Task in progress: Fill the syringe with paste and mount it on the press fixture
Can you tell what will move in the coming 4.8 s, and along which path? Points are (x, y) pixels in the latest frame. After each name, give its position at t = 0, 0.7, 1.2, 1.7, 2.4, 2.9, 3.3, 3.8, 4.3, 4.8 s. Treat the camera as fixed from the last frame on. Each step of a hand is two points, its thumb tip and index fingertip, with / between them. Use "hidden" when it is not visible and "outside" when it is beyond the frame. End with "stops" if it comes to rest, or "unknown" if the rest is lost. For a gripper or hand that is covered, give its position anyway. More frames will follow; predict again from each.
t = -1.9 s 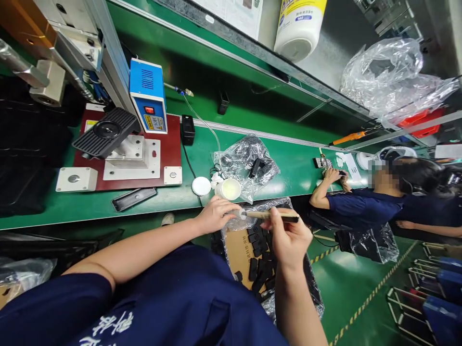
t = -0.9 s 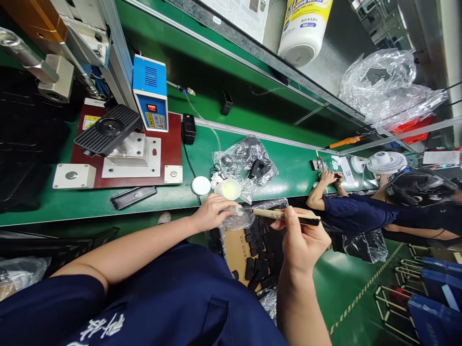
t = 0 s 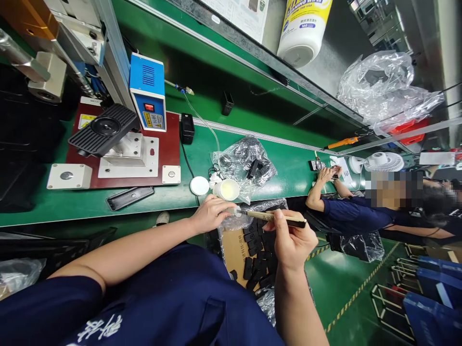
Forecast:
clear plastic syringe barrel: (236, 210) (229, 205) (217, 210) (219, 210) (221, 212) (220, 213) (222, 196) (231, 198) (233, 201) (235, 200)
wooden-handled spatula: (273, 217) (284, 223) (253, 200) (246, 198) (240, 199) (245, 200) (277, 217) (279, 217) (267, 204) (269, 203)
left hand: (231, 213)/(236, 208) (226, 209)/(228, 203) (213, 212)/(216, 209) (216, 214)/(218, 209) (220, 215)/(221, 211) (219, 216)/(220, 212) (220, 199)/(222, 194) (229, 201)/(231, 197) stops
right hand: (274, 212)/(272, 215) (291, 219)/(288, 220) (260, 197)/(260, 198) (248, 192)/(248, 194) (242, 192)/(241, 199) (254, 196)/(251, 203) (290, 215)/(287, 219) (292, 211)/(289, 215) (268, 202)/(267, 205) (270, 206)/(269, 208)

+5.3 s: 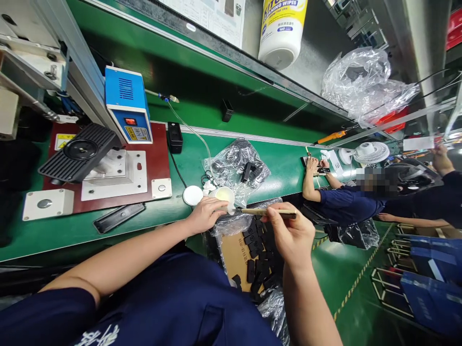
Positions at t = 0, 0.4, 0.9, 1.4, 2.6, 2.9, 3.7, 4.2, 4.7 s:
wooden-handled spatula: (266, 212) (271, 215) (302, 232) (305, 228) (277, 212) (276, 217) (270, 216) (268, 212) (279, 217)
left hand: (224, 210)/(229, 205) (227, 212)/(231, 208) (227, 209)/(231, 204) (237, 212)/(243, 210) (226, 210)/(234, 206) (226, 212)/(233, 207) (226, 211)/(232, 205) stops
right hand: (273, 211)/(271, 215) (277, 213)/(275, 218) (315, 227)/(309, 233) (330, 229)/(323, 231) (283, 209)/(281, 216) (279, 212)/(278, 218) (270, 208)/(269, 213) (269, 206)/(267, 211) (284, 213)/(284, 218)

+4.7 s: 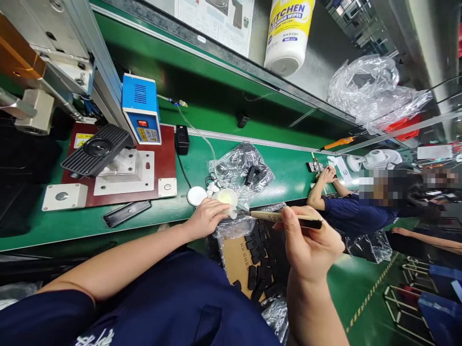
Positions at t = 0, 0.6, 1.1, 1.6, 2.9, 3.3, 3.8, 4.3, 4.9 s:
wooden-handled spatula: (279, 217) (276, 218) (270, 216) (274, 217) (266, 213) (269, 210) (271, 214) (273, 214) (265, 212)
right hand: (283, 214)/(283, 219) (289, 207)/(286, 212) (274, 217)/(271, 221) (280, 219)/(278, 223) (266, 207)/(264, 208) (276, 205)/(275, 206) (272, 208)/(271, 208) (270, 208)/(268, 209) (273, 206)/(272, 207)

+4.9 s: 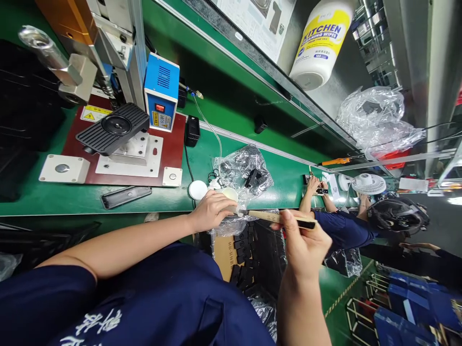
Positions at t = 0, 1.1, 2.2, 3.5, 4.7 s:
clear plastic syringe barrel: (240, 211) (234, 214) (234, 217) (233, 211) (231, 208)
wooden-handled spatula: (277, 218) (259, 260) (249, 239) (282, 223) (271, 228)
left hand: (234, 211)/(237, 206) (225, 208)/(237, 209) (224, 211)/(238, 213) (228, 209)/(233, 207) (224, 208)/(229, 204)
right hand: (286, 213)/(284, 214) (253, 248)/(244, 244) (249, 236)/(254, 258) (282, 214)/(274, 217) (260, 226)/(253, 223)

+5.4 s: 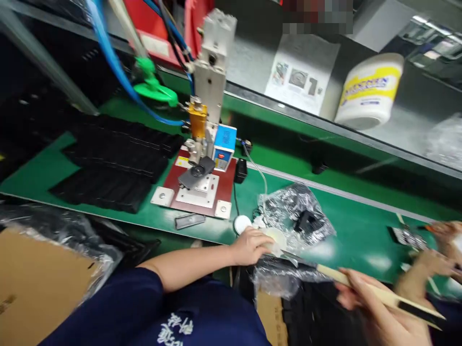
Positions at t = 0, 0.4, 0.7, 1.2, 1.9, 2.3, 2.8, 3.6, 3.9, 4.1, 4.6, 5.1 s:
clear plastic syringe barrel: (274, 249) (256, 241) (252, 249) (258, 259) (261, 260) (258, 259) (257, 256) (260, 257) (260, 256) (257, 250) (276, 247) (278, 250)
wooden-handled spatula: (343, 282) (348, 281) (322, 269) (294, 246) (292, 247) (300, 250) (292, 248) (289, 262) (293, 267) (304, 274) (338, 297) (345, 292)
left hand: (268, 250)/(271, 244) (250, 245)/(255, 240) (248, 252)/(253, 248) (255, 264)/(259, 260) (260, 265)/(262, 259) (257, 263)/(259, 259) (253, 259)/(257, 255) (259, 261)/(261, 256) (259, 260)/(260, 256) (257, 252)/(258, 248) (273, 251)/(272, 244) (274, 252)/(275, 247)

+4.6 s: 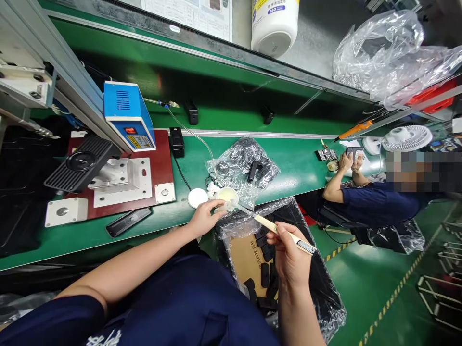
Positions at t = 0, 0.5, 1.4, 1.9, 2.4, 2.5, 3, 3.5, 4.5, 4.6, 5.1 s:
clear plastic syringe barrel: (229, 206) (229, 208) (226, 213) (227, 215) (228, 214) (228, 215) (228, 215) (227, 217) (230, 223) (229, 224) (227, 213)
wooden-handled spatula: (274, 228) (278, 222) (253, 215) (262, 224) (267, 225) (269, 227) (272, 220) (252, 224) (267, 240) (267, 234) (255, 227)
left hand: (225, 211)/(226, 205) (225, 212)/(227, 207) (220, 214)/(225, 209) (220, 215)/(226, 211) (221, 216)/(227, 212) (221, 215)/(227, 211) (221, 215)/(228, 211) (219, 217)/(227, 213) (223, 222)/(231, 219) (223, 224)/(230, 221) (219, 214)/(226, 210)
right hand: (278, 225)/(277, 225) (277, 214)/(277, 216) (245, 217)/(244, 216) (245, 218)/(244, 220) (254, 222)/(254, 224) (260, 222)/(260, 224) (263, 211)/(265, 217) (243, 225)/(239, 224) (261, 244)/(248, 246) (261, 239)/(249, 240) (245, 218)/(247, 224)

